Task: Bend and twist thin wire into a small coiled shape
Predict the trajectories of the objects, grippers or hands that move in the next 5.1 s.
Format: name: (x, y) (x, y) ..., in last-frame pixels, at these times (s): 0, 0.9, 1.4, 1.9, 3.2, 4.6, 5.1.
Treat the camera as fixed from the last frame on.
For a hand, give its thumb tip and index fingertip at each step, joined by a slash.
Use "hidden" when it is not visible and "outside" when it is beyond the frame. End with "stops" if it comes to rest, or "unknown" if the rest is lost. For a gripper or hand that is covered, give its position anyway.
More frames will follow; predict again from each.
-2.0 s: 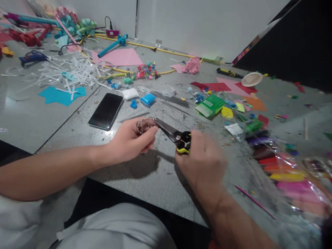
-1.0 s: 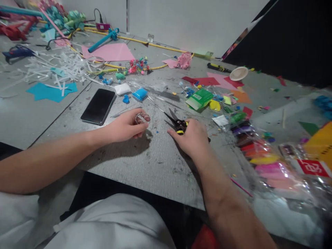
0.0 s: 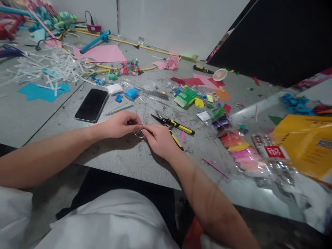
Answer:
coiled silver wire shape: (140, 131) (139, 131) (135, 125) (134, 119) (137, 113) (124, 101) (116, 93)
left hand: (145, 130)/(139, 130) (140, 135)/(136, 132) (140, 126)/(135, 122) (137, 121)/(132, 120) (142, 117)/(131, 113) (133, 98)/(128, 102) (125, 89)/(120, 87)
right hand: (142, 130)/(142, 137) (140, 133)/(142, 135) (143, 107)/(146, 113) (142, 81)/(147, 77) (137, 107)/(145, 109) (152, 90)/(161, 98) (131, 112)/(128, 113)

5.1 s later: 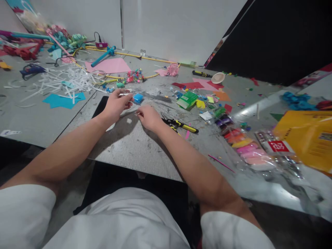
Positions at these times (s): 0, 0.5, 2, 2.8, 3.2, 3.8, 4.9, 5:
coiled silver wire shape: (126, 99) (131, 102) (147, 123) (149, 126) stops
short thin silver wire: (133, 112) hidden (152, 127) (152, 124) (150, 124) (153, 123) hidden hidden
left hand: (134, 95)/(129, 94) (138, 91)/(134, 98) (151, 119)/(147, 115) (147, 130)/(150, 114) (148, 129)/(149, 117) (153, 128)/(148, 130) (150, 127)/(148, 129) (151, 127)/(148, 128)

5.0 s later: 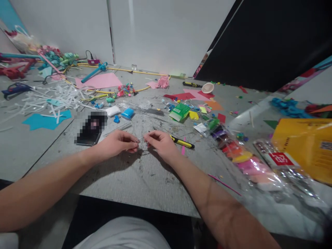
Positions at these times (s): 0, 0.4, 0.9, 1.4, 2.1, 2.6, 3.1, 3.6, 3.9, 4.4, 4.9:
right hand: (138, 137)/(144, 140) (137, 138)/(143, 141) (137, 140)/(144, 142) (137, 138)/(144, 141) (136, 139)/(142, 141) (137, 141)/(143, 143) (137, 141)/(143, 142) (137, 139)/(144, 143) (136, 139)/(144, 144) (137, 141)/(143, 145) (141, 143)/(146, 147)

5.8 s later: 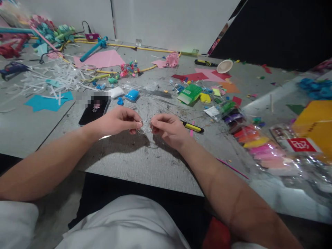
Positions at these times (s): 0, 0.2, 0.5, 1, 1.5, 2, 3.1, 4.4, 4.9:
short thin silver wire: (146, 126) (145, 127) (145, 127) (146, 128) (140, 131) (140, 131) (138, 132) (141, 132) (142, 131)
left hand: (147, 130)/(139, 128) (147, 131)/(139, 129) (147, 131)/(139, 129) (147, 131)/(139, 129) (152, 134)/(142, 131) (151, 133)/(141, 131) (149, 130)/(142, 128) (152, 131)/(145, 133) (151, 129)/(145, 133)
right hand: (148, 122)/(152, 126) (149, 122)/(151, 127) (151, 123)/(152, 125) (150, 123)/(151, 126) (142, 126)/(149, 128) (143, 127)/(149, 129) (150, 123)/(142, 126) (143, 121)/(147, 124) (144, 121)/(147, 119)

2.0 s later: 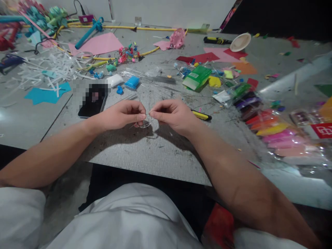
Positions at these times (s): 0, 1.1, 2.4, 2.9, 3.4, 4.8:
coiled silver wire shape: (145, 120) (144, 117) (147, 119) (147, 120) (145, 115) (146, 112)
short thin silver wire: (140, 120) (138, 122) (142, 121) (143, 120) (142, 117) (146, 110)
left hand: (152, 122)/(142, 121) (150, 118)/(143, 117) (154, 119)/(146, 122) (152, 118)/(147, 122) (152, 115)/(145, 118) (150, 114)/(144, 116)
right hand: (143, 115)/(150, 118) (151, 111)/(143, 115) (144, 109)/(148, 113) (145, 110)/(148, 107) (147, 110)/(146, 110) (146, 108)/(145, 112)

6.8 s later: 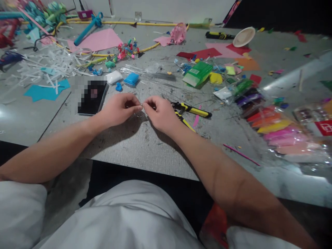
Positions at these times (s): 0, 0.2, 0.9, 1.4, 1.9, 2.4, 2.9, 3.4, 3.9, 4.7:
coiled silver wire shape: (141, 111) (142, 111) (143, 113) (145, 114) (146, 116) (140, 106) (140, 104) (139, 101) (137, 98) (141, 100)
short thin silver wire: (143, 107) (143, 106) (142, 108) (143, 109) (142, 118) (140, 106) (140, 105) (140, 104) (140, 100) (144, 103)
left hand: (141, 108)/(138, 111) (141, 109)/(139, 113) (143, 114)/(141, 114) (143, 114)/(141, 118) (147, 117)/(144, 117) (141, 98)/(135, 100) (143, 98)/(135, 100) (140, 100)/(135, 101) (139, 97)/(131, 98) (140, 102)/(137, 95)
right hand: (141, 104)/(141, 108) (141, 104)/(142, 108) (140, 106)/(141, 108) (140, 107)/(143, 110) (145, 108)/(147, 112) (132, 102)/(142, 109) (135, 109)/(139, 110) (141, 104)/(142, 111) (141, 102)/(135, 100) (150, 103)/(142, 107)

